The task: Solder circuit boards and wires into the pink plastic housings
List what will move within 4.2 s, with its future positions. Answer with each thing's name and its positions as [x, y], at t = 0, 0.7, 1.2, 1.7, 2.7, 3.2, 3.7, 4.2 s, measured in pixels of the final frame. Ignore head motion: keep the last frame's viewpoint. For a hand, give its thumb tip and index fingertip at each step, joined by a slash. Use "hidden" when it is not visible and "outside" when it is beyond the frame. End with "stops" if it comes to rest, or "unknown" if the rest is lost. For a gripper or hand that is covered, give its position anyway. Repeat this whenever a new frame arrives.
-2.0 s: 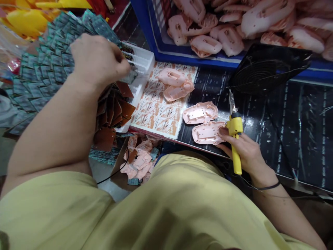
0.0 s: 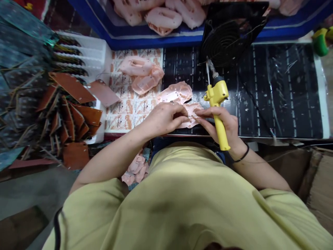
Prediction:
yellow soldering gun: [217, 101] [218, 98] [225, 104] [251, 140] [250, 128] [216, 117] [223, 128] [232, 140]
left hand: [185, 118]/[186, 119] [190, 118]/[191, 119] [182, 117]/[183, 118] [182, 119]/[180, 121] [182, 118]/[179, 121] [181, 115]/[181, 117] stops
right hand: [196, 122]/[200, 115] [196, 119]/[203, 111] [201, 122]/[203, 117] [241, 146]/[249, 131] [235, 139]/[249, 126] [202, 128]/[201, 125] unknown

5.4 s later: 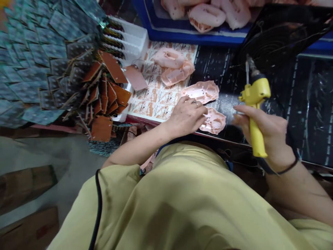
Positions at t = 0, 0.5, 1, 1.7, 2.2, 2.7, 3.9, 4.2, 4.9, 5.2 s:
yellow soldering gun: [255, 101] [221, 90] [230, 93] [252, 103] [272, 118] [269, 122] [259, 121] [275, 119] [268, 125] [264, 125]
pink plastic housing: [201, 92] [198, 93] [208, 97] [215, 100] stops
brown circuit board with wires: [136, 77] [136, 77] [158, 91] [187, 109] [186, 111] stops
left hand: [202, 115]/[201, 113] [153, 55]/[134, 45] unknown
right hand: [235, 120]/[235, 109] [211, 102]/[208, 98] [219, 107]/[216, 102] [230, 120]/[229, 113] [244, 134]/[246, 125] [257, 128]/[278, 111] [249, 126]/[257, 125] [264, 124]/[272, 121] [262, 128]/[272, 123] [255, 130]/[270, 117]

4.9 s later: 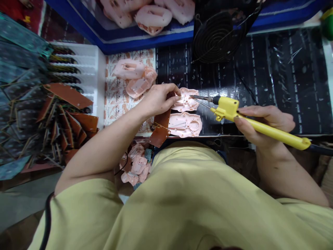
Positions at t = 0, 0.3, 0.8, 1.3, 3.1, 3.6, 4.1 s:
yellow soldering gun: [235, 114] [230, 116] [221, 119] [233, 115] [252, 121] [234, 106] [196, 101]
pink plastic housing: [129, 69] [129, 69] [129, 69] [129, 69] [121, 74] [171, 97] [155, 92]
pink plastic housing: [141, 85] [141, 85] [141, 85] [141, 85] [145, 80] [186, 116] [177, 118]
left hand: [176, 99]/[178, 98] [177, 102]/[177, 102] [178, 102]/[177, 103] [179, 103]/[177, 103] [150, 89]/[145, 68] [185, 112]/[185, 95] [138, 93]/[142, 77]
right hand: [231, 119]/[238, 112] [225, 122]/[232, 108] [214, 128]/[220, 126] [228, 123]/[234, 116] [262, 149]/[262, 111] [214, 125]/[218, 117] [186, 132]/[185, 116]

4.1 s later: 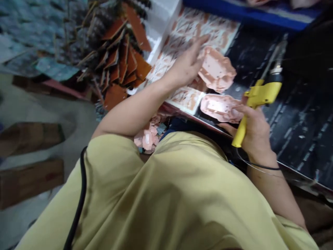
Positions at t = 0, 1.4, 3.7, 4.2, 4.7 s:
yellow soldering gun: [258, 101] [276, 114] [275, 107] [275, 107] [281, 108]
pink plastic housing: [217, 69] [233, 83] stops
pink plastic housing: [221, 108] [236, 120] [228, 111] stops
left hand: [202, 60]/[212, 46] [150, 22]/[137, 10] unknown
right hand: [219, 126]/[233, 109] [235, 137]/[253, 117] [233, 123]/[249, 112] [232, 122]/[249, 111] [235, 123]/[255, 112]

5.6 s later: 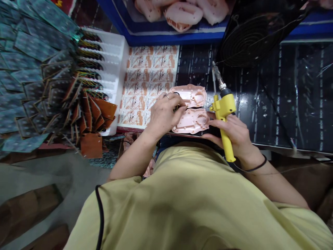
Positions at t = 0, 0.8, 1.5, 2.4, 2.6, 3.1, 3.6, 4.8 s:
yellow soldering gun: [225, 115] [278, 138] [240, 141] [255, 138] [259, 137] [244, 130] [241, 125] [245, 142]
left hand: [183, 107]/[183, 108] [188, 120]/[186, 122] [189, 120]/[185, 122] [188, 120]/[185, 122] [186, 118]/[184, 120] [185, 117]/[184, 119] [186, 117]/[184, 119] [189, 120]/[186, 123]
right hand: [203, 134]/[206, 124] [270, 152]/[292, 128] [231, 147]/[241, 148] unknown

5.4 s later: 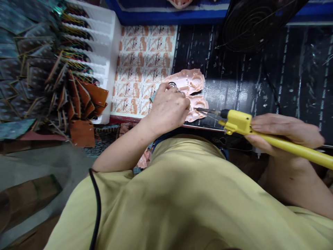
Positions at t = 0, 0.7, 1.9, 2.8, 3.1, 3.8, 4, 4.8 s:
yellow soldering gun: [247, 128] [257, 109] [216, 75] [223, 71] [210, 71] [241, 95] [253, 104] [263, 98]
pink plastic housing: [186, 82] [186, 82] [191, 85] [192, 86] [192, 86] [195, 89] stops
pink plastic housing: [194, 109] [188, 109] [199, 115] [194, 114] stops
green circuit board with speaker: [153, 95] [166, 99] [170, 103] stops
green circuit board with speaker: hidden hidden hidden outside [112, 41] [165, 100] stops
left hand: [186, 107]/[185, 114] [176, 98]/[176, 97] [194, 124]/[203, 107] [67, 32]/[68, 32] [140, 25]/[138, 30] [185, 84]/[188, 84] [185, 85]/[189, 86] [185, 85]/[187, 87]
right hand: [239, 136]/[253, 130] [236, 130]/[244, 107] [201, 96]/[203, 87] [207, 96]/[206, 86] [201, 87]/[198, 79] unknown

